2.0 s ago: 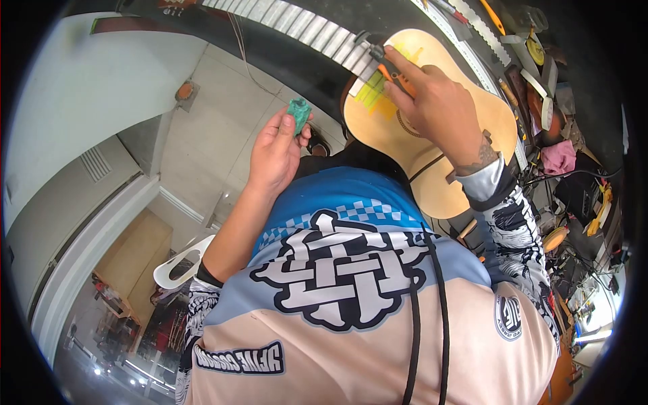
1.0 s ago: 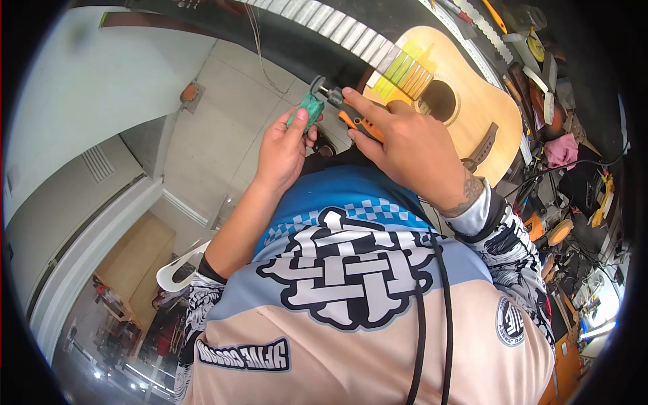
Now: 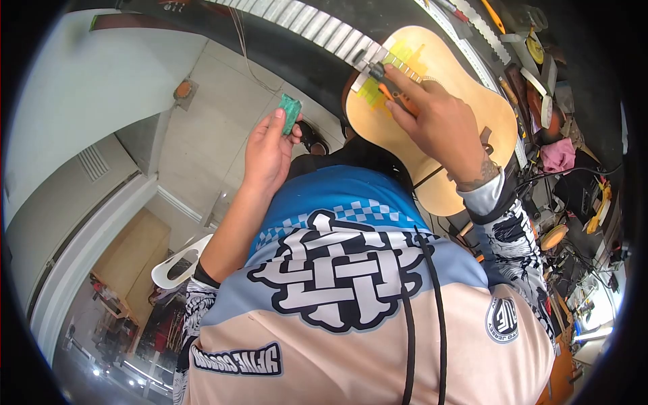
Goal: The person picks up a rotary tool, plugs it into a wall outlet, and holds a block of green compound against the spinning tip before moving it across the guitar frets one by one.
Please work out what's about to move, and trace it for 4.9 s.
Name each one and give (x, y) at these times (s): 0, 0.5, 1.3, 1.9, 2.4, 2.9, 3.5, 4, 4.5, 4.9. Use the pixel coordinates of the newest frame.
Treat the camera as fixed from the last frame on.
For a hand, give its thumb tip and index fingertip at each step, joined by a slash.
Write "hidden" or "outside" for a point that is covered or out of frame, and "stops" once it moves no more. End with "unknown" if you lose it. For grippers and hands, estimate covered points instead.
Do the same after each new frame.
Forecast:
orange and gray rotary tool: (397, 94) (396, 98) (404, 95) (404, 80) (459, 105) (588, 312) (434, 166) (394, 168) (383, 171) (374, 176)
green polishing compound block: (289, 113) (295, 114) (300, 112) (292, 115) (288, 119) (290, 135) (319, 178) (325, 163) (323, 163) (316, 167)
left hand: (276, 109)/(295, 110) (282, 111)/(300, 112) (288, 110)/(305, 111) (280, 112)/(299, 111) (276, 118)/(295, 115) (282, 135)/(302, 130) (312, 183)/(319, 163) (317, 167)/(326, 150) (319, 162)/(327, 154) (314, 165)/(320, 158)
right hand: (397, 107)/(390, 71) (397, 110)/(389, 73) (404, 106)/(398, 70) (405, 95)/(401, 59) (456, 118)/(464, 80) (585, 306)/(602, 294) (439, 187)/(433, 138) (395, 185)/(385, 144) (387, 189)/(377, 150) (379, 192)/(368, 155)

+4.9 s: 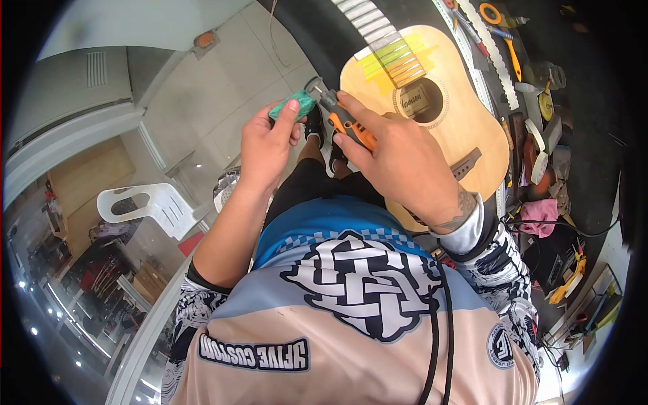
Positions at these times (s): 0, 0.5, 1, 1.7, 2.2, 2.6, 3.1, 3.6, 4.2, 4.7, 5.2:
orange and gray rotary tool: (349, 125) (331, 124) (311, 122) (298, 104) (304, 104) (412, 74) (398, 78) (410, 70) (395, 77) (405, 72) (419, 76)
green polishing compound block: (294, 106) (278, 108) (263, 108) (252, 100) (259, 95) (260, 94) (276, 106) (277, 104) (284, 100) (280, 102) (285, 100)
left hand: (293, 99)/(301, 103) (277, 101)/(285, 104) (260, 101)/(270, 104) (250, 93)/(260, 97) (255, 88)/(265, 92) (255, 90)/(268, 93) (272, 102)/(281, 104) (273, 100)/(283, 102) (281, 96)/(288, 97) (277, 98)/(285, 99) (281, 96)/(290, 95)
right hand: (349, 142)/(351, 103) (332, 143)/(333, 102) (311, 139)/(312, 96) (299, 122)/(299, 79) (304, 119)/(305, 78) (402, 86)/(410, 53) (395, 90)/(399, 57) (408, 81)/(412, 49) (393, 90)/(396, 57) (402, 82)/(406, 52) (415, 89)/(422, 55)

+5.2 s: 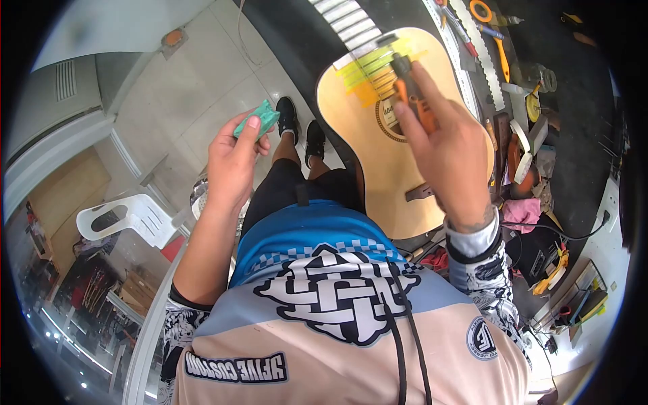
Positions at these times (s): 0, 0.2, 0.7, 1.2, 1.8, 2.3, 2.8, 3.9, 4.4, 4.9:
orange and gray rotary tool: (412, 95) (365, 132) (325, 140) (328, 136) (397, 100) (400, 97) (410, 94) (415, 102) (354, 141) (335, 148)
green polishing compound block: (259, 119) (268, 119) (266, 121) (259, 124) (263, 128) (264, 126) (267, 124) (268, 124) (279, 121) (279, 123)
left hand: (254, 117)/(264, 111) (258, 118)/(271, 107) (258, 121)/(272, 107) (251, 126)/(260, 110) (255, 131)/(264, 116) (256, 128)/(264, 114) (260, 126)/(268, 112) (260, 127)/(269, 113) (271, 123)/(283, 106) (269, 125)/(280, 108)
right hand: (406, 111)/(416, 71) (363, 150)/(368, 100) (324, 159)/(324, 111) (330, 156)/(333, 106) (393, 114)/(401, 76) (395, 109)/(403, 73) (403, 108)/(411, 72) (407, 118)/(416, 78) (350, 163)/(353, 113) (336, 168)/(339, 119)

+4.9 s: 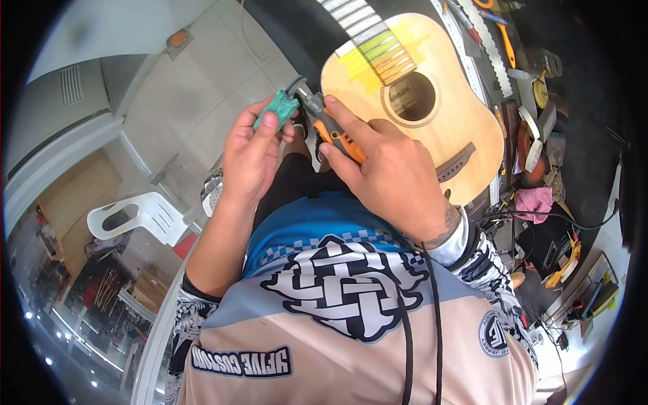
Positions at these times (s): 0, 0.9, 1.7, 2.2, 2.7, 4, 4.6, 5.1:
orange and gray rotary tool: (334, 133) (398, 94) (423, 78) (391, 112) (338, 134) (414, 96) (434, 89) (363, 136)
left hand: (268, 114)/(279, 97) (261, 120)/(271, 107) (258, 120)/(269, 106) (270, 117)/(280, 99) (272, 118)/(283, 100) (264, 123)/(273, 108) (266, 120)/(276, 105) (276, 122)/(286, 102)
right hand: (336, 153)/(337, 104) (394, 109)/(399, 71) (417, 91)/(424, 55) (386, 128)/(390, 84) (341, 156)/(340, 107) (411, 110)/(416, 72) (428, 105)/(436, 68) (361, 155)/(362, 109)

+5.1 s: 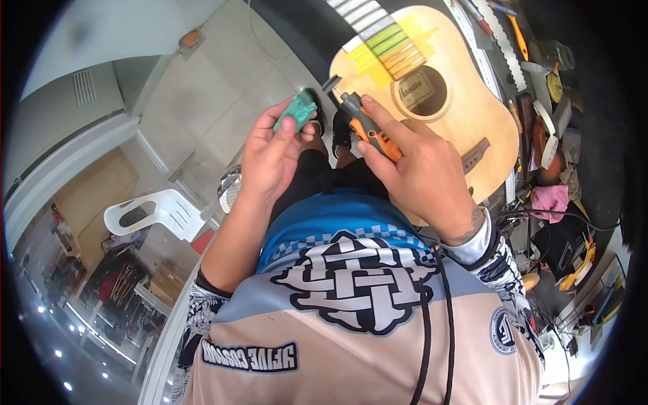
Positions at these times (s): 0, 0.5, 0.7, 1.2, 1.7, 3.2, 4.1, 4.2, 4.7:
orange and gray rotary tool: (372, 132) (352, 136) (353, 138) (425, 104) (411, 107) (362, 136) (433, 102) (426, 110) (419, 113)
right hand: (371, 151)/(369, 104) (352, 158)/(352, 109) (356, 158)/(355, 114) (422, 119)/(425, 80) (413, 124)/(415, 83) (364, 158)/(362, 109) (429, 119)/(434, 79) (424, 126)/(429, 86) (419, 130)/(422, 89)

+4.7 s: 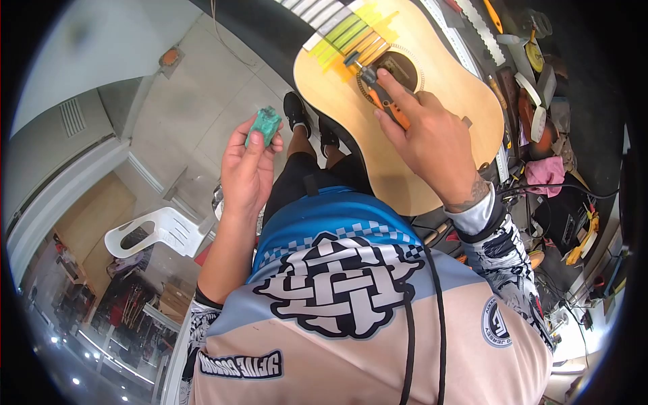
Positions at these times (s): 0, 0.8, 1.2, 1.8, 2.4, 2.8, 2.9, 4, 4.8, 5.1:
orange and gray rotary tool: (386, 100) (420, 75) (344, 134) (324, 139) (356, 117) (408, 101) (403, 105) (421, 81) (419, 83) (448, 95)
green polishing compound block: (264, 126) (265, 125) (272, 125) (265, 123) (257, 126) (262, 133) (264, 133) (256, 137) stops
left hand: (252, 133)/(261, 115) (254, 132)/(263, 114) (258, 131)/(271, 113) (254, 131)/(264, 110) (242, 134)/(253, 116) (250, 140)/(259, 122) (251, 140)/(260, 122) (242, 143)/(254, 125) stops
right hand: (388, 117)/(385, 75) (417, 92)/(420, 53) (344, 155)/(338, 106) (327, 161)/(319, 115) (357, 136)/(356, 91) (408, 119)/(408, 77) (404, 122)/(403, 80) (419, 97)/(420, 58) (417, 98)/(419, 57) (441, 110)/(452, 66)

